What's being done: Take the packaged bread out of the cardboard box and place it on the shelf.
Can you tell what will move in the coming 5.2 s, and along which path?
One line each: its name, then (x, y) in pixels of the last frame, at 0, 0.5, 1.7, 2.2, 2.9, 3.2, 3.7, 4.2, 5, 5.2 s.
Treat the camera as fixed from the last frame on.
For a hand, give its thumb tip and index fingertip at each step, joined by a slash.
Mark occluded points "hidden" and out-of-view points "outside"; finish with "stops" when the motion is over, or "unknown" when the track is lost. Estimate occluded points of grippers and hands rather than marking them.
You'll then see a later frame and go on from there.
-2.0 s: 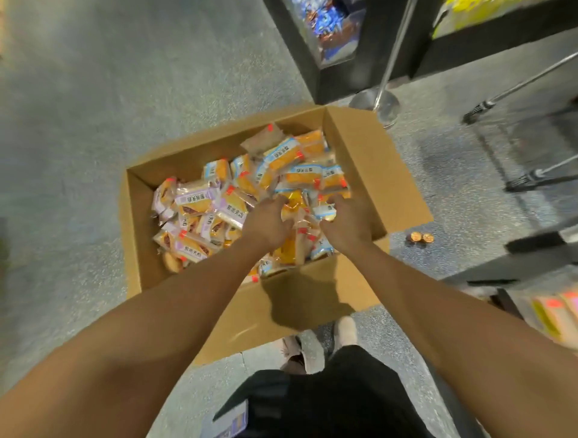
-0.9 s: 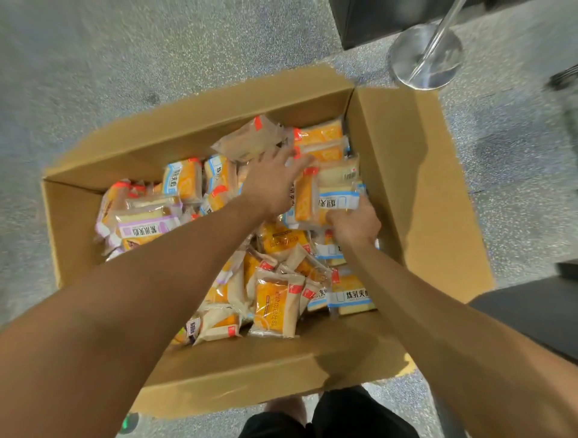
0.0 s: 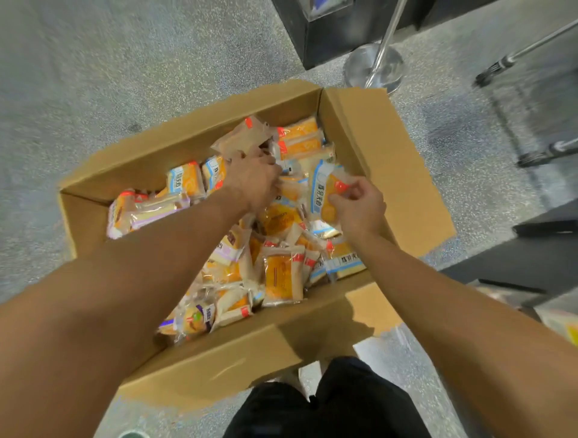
blue-label bread packet: (282, 172) (461, 250) hidden hidden hidden hidden hidden hidden hidden hidden
blue-label bread packet: (325, 191) (565, 296) hidden hidden hidden hidden hidden hidden hidden hidden
orange bread packet: (303, 241) (303, 241) (303, 241) (303, 241) (303, 241) (303, 241) (303, 241) (303, 241) (303, 241) (267, 251)
left hand: (273, 189)/(273, 179) (476, 252)/(466, 233) unknown
right hand: (331, 198)/(339, 187) (563, 275)/outside unknown

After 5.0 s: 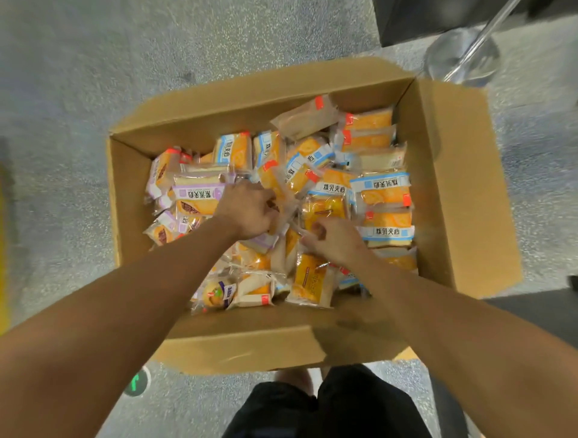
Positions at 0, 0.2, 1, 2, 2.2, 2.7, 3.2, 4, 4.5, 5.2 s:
purple-label bread packet: (271, 222) (265, 224) (269, 242) hidden hidden hidden hidden hidden hidden hidden
orange bread packet: (298, 246) (300, 246) (320, 259) hidden hidden hidden hidden hidden hidden hidden
left hand: (271, 213)/(268, 204) (249, 225)/(261, 194) (264, 233)/(253, 227) unknown
right hand: (301, 242)/(313, 238) (308, 266)/(309, 248) (330, 261)/(331, 249) unknown

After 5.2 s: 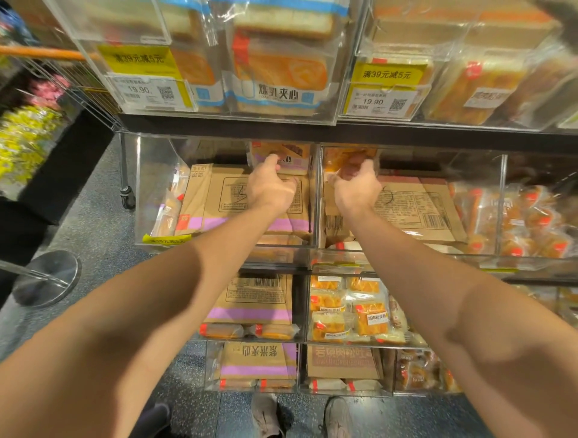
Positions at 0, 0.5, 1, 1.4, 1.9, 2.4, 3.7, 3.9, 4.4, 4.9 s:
purple-label bread packet: hidden hidden hidden outside outside outside outside outside (209, 196) (219, 163)
orange bread packet: hidden hidden hidden hidden hidden outside outside outside (271, 225) (259, 175)
left hand: (295, 176)/(279, 157) (278, 225)/(276, 211) outside outside outside outside outside outside (179, 205)/(183, 191) (190, 163)/(198, 156)
right hand: (333, 173)/(352, 166) (316, 228)/(326, 210) outside outside outside outside outside outside (282, 239)/(298, 215) (277, 200)/(284, 180)

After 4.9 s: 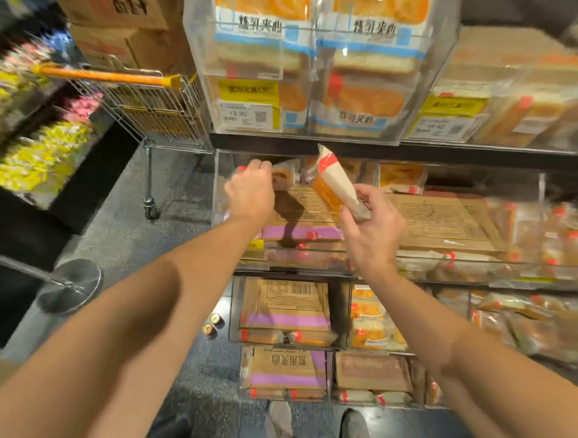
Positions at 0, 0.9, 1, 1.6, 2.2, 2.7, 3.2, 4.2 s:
purple-label bread packet: (282, 176) (268, 166) stops
orange bread packet: (337, 187) (336, 189) (339, 190) (490, 200) (476, 183) (464, 180) (472, 184) (472, 184)
left hand: (258, 176)/(263, 170) (289, 198)/(278, 174) (288, 198)/(284, 184) (458, 223)/(463, 207) (451, 197)/(439, 181) (439, 200)/(439, 177) (420, 224)/(428, 208) outside
right hand: (345, 209)/(352, 192) (345, 209)/(350, 192) (351, 211)/(355, 193) (500, 215)/(499, 197) (487, 200)/(516, 183) (460, 201)/(463, 184) (443, 223)/(447, 198) outside

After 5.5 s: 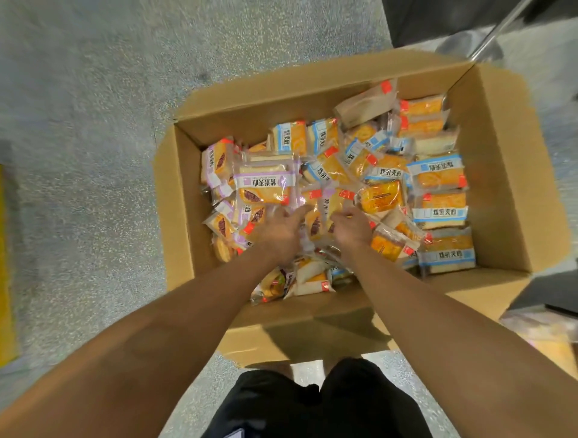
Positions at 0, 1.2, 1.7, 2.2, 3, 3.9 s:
purple-label bread packet: (312, 215) (426, 276) hidden hidden hidden hidden
purple-label bread packet: (338, 210) (507, 311) hidden hidden hidden hidden
left hand: (297, 240)/(309, 204) (391, 257)/(385, 235) outside unknown
right hand: (334, 215)/(334, 216) (481, 273)/(477, 275) outside unknown

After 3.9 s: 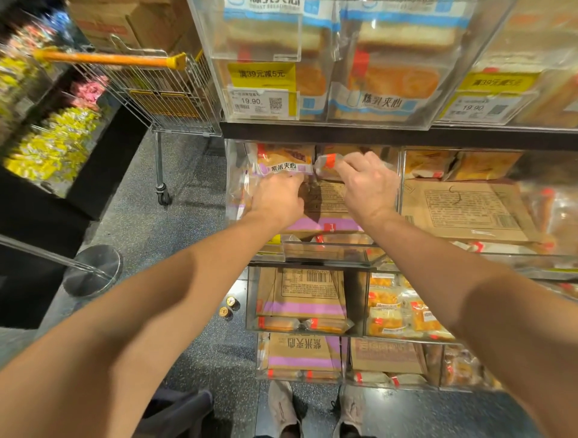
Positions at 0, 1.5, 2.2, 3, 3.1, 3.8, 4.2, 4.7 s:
purple-label bread packet: (341, 164) (359, 167) stops
left hand: (297, 194)/(300, 178) (233, 384)/(216, 358) outside outside outside outside outside outside
right hand: (352, 169)/(341, 169) (267, 369)/(255, 334) outside outside outside outside outside outside

